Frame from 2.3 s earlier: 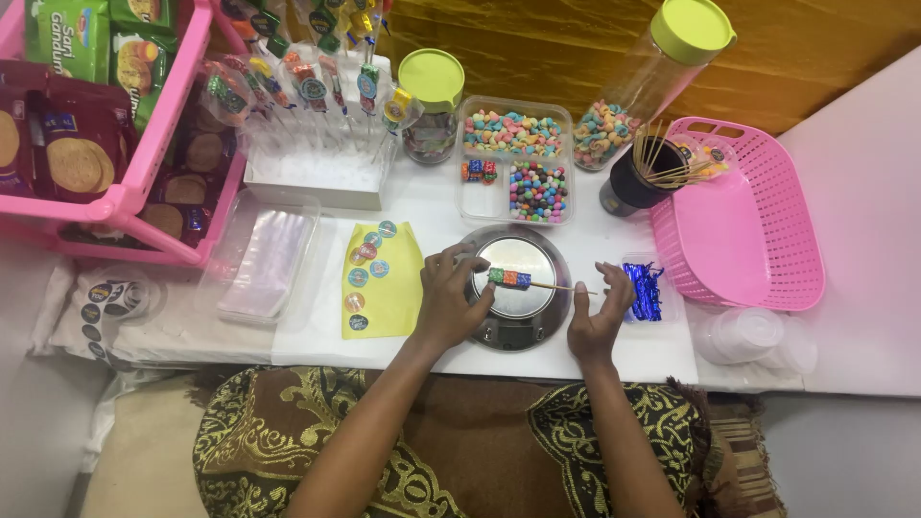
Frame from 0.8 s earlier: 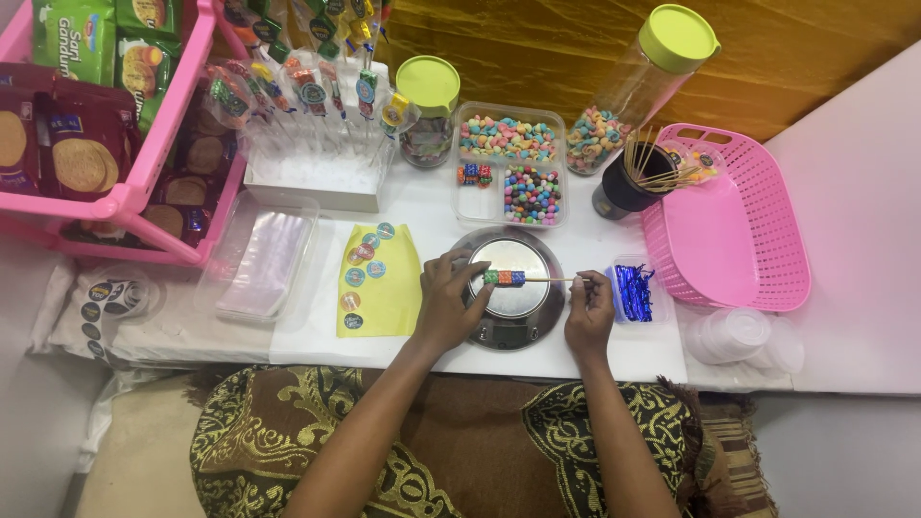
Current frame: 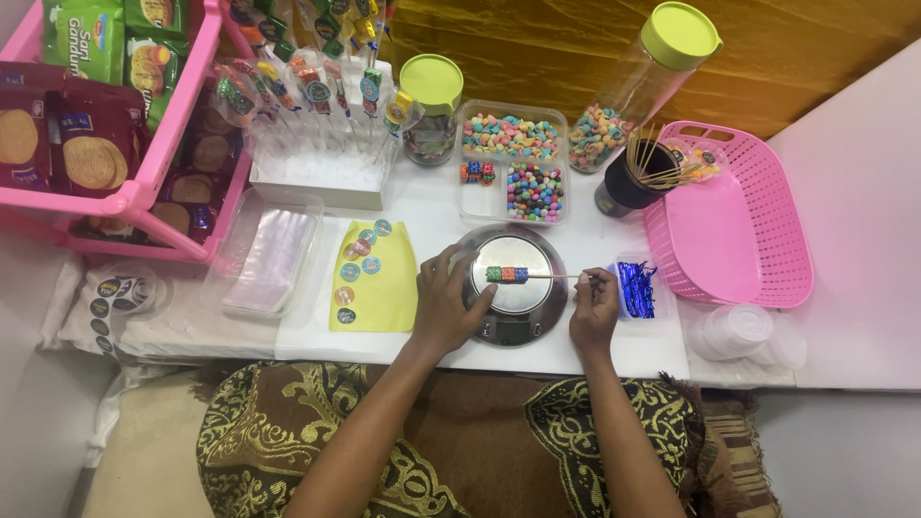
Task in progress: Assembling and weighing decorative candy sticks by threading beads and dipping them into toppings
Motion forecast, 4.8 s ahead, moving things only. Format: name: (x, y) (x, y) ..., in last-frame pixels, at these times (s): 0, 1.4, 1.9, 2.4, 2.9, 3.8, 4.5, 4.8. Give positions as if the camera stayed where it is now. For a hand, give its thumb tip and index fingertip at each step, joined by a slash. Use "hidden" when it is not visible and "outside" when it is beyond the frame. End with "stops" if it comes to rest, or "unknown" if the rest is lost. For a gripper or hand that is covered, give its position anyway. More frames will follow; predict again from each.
small clear plastic bag: hidden (281, 253) (245, 213) (236, 170) (403, 232) (457, 264) (461, 267) (468, 266)
left hand: (495, 289)/(476, 256) (284, 256)/(283, 252) (255, 242)/(245, 235) (265, 207)/(263, 200) (410, 238)/(405, 240) (454, 263)/(454, 265) (463, 265)/(463, 265) (464, 265)/(471, 269)

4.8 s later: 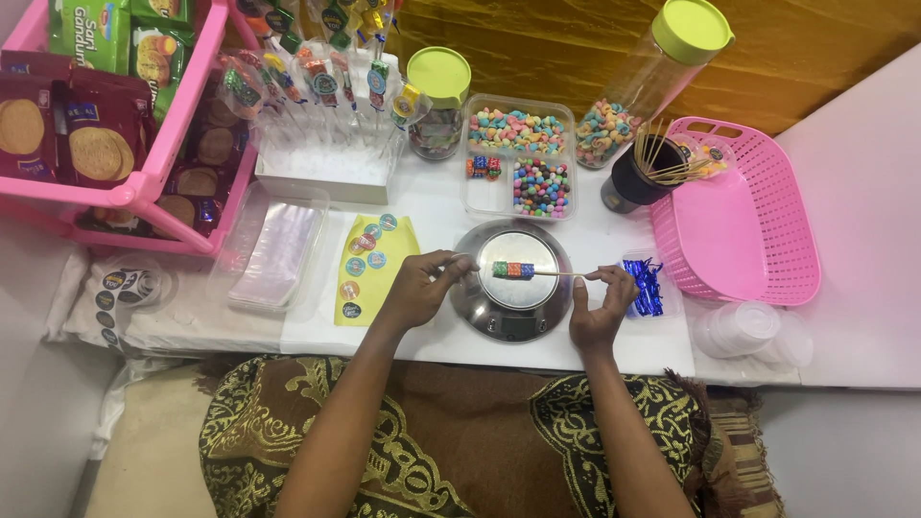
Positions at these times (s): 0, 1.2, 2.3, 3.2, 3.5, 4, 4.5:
left hand: (471, 262)/(478, 266) (478, 277)/(486, 263) (447, 234)/(469, 238) (466, 246)/(475, 239) (468, 245)/(477, 235) (494, 267)/(495, 251) (462, 244)/(469, 244)
right hand: (578, 281)/(589, 287) (530, 281)/(511, 272) (543, 294)/(533, 271) (513, 313)/(503, 285) (504, 311)/(495, 280) (524, 302)/(517, 276) (504, 312)/(501, 291)

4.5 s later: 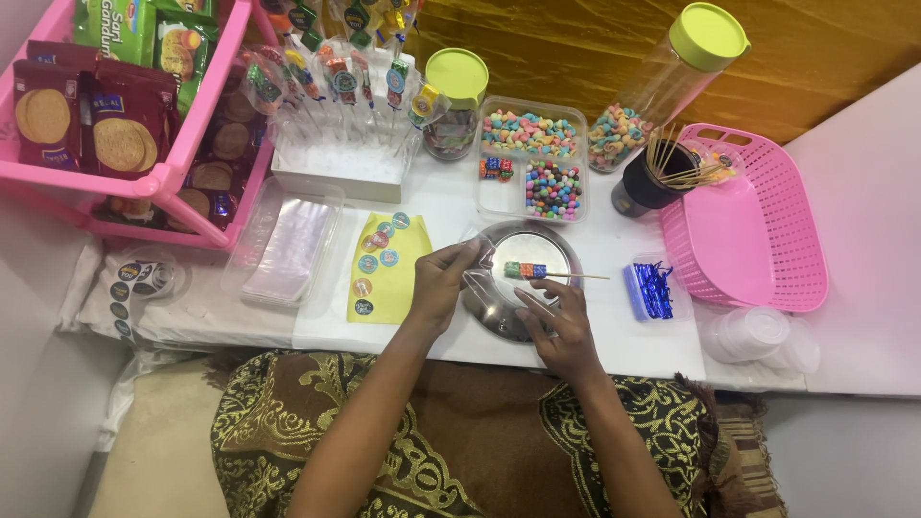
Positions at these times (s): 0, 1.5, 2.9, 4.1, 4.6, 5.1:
small clear plastic bag: (491, 276) (510, 264) (488, 285) (483, 275) stops
right hand: (518, 311)/(516, 291) (537, 303)/(547, 274) (503, 329)/(506, 298) (497, 320)/(509, 284) (499, 317)/(511, 281) (505, 316)/(502, 295)

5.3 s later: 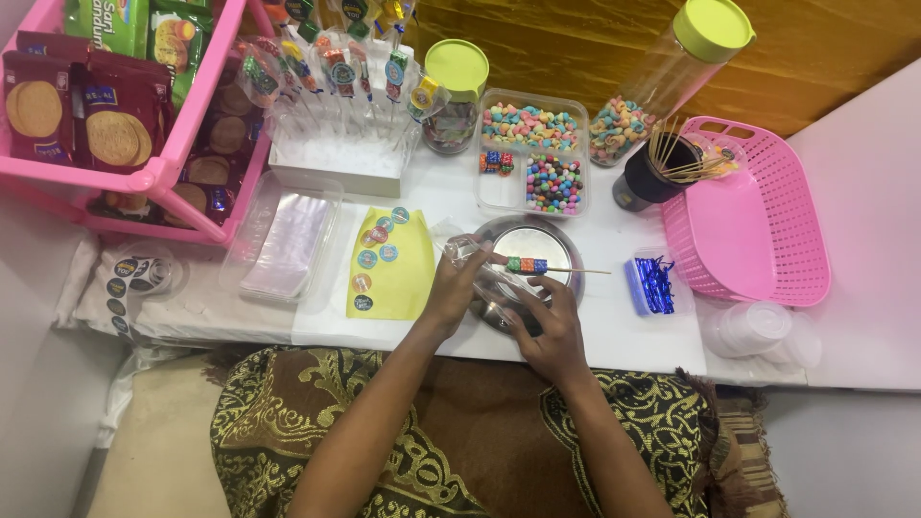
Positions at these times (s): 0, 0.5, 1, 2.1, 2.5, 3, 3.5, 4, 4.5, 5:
wooden skewer with green, orange and blue cubes: (544, 266) (544, 266) (544, 266) (538, 271) (532, 277) (520, 280) stops
small clear plastic bag: (484, 268) (485, 270) (482, 265) (452, 249) (451, 250) (464, 249) (484, 255) (494, 260) (495, 263) (502, 264)
left hand: (490, 243)/(482, 239) (493, 246)/(487, 242) (492, 246)/(489, 238) (459, 229)/(447, 223) (461, 229)/(446, 222) (497, 255)/(484, 231) (509, 265)/(504, 237) (526, 279)/(531, 247) (509, 259)/(537, 251) (520, 270)/(527, 250)
right hand: (506, 311)/(511, 286) (508, 309)/(513, 285) (510, 304)/(509, 285) (537, 279)/(541, 265) (531, 287)/(536, 272) (511, 289)/(525, 274) (530, 295)/(552, 268) (531, 302)/(543, 266) (526, 299)/(531, 282) (521, 295)/(532, 287)

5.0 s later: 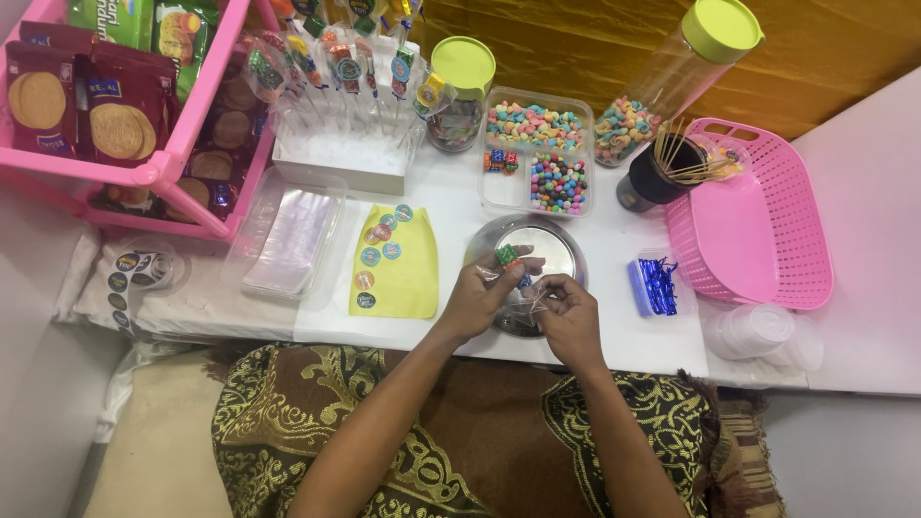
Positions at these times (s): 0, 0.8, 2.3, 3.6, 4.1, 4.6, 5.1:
wooden skewer with green, orange and blue cubes: (522, 281) (521, 273) (486, 248) (484, 249) (491, 254) (508, 266) (512, 271)
small clear plastic bag: (507, 263) (509, 261) (476, 237) (476, 239) (482, 243) (502, 256) (508, 260)
left hand: (525, 270)/(532, 250) (535, 278)/(538, 261) (493, 238)/(496, 236) (494, 238)/(493, 237) (509, 246)/(506, 245) (519, 263)/(519, 248) (528, 270)/(531, 255)
right hand: (524, 295)/(535, 287) (526, 293)/(534, 286) (538, 298)/(541, 298) (533, 304)/(534, 303) (550, 294)/(554, 287) (537, 286)/(534, 285) (546, 282)/(540, 283)

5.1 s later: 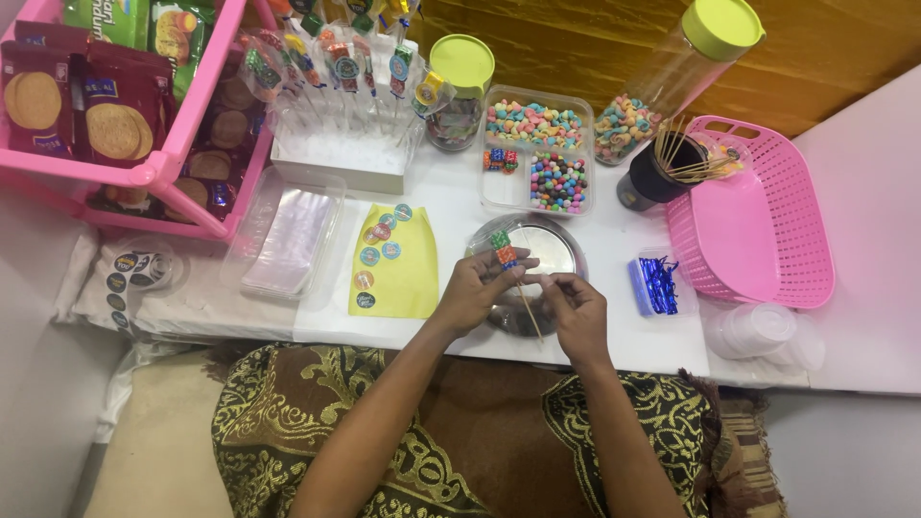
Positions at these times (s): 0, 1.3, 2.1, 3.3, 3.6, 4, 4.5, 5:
wooden skewer with green, orange and blue cubes: (512, 270) (512, 270) (534, 259) (531, 263) (533, 266) (532, 265) stops
small clear plastic bag: (508, 259) (505, 260) (529, 246) (528, 250) (530, 253) (530, 252) (529, 252) (522, 249)
left hand: (529, 269)/(532, 253) (525, 262)/(521, 275) (541, 270)/(535, 260) (532, 273)/(528, 271) (534, 275)/(530, 271) (538, 277)/(530, 268) (538, 273)/(537, 281) (536, 273)/(532, 276)
right hand: (547, 280)/(540, 282) (520, 285)/(524, 278) (537, 273)/(552, 260) (543, 277)/(545, 269) (540, 278)/(540, 274) (542, 285)/(537, 278) stops

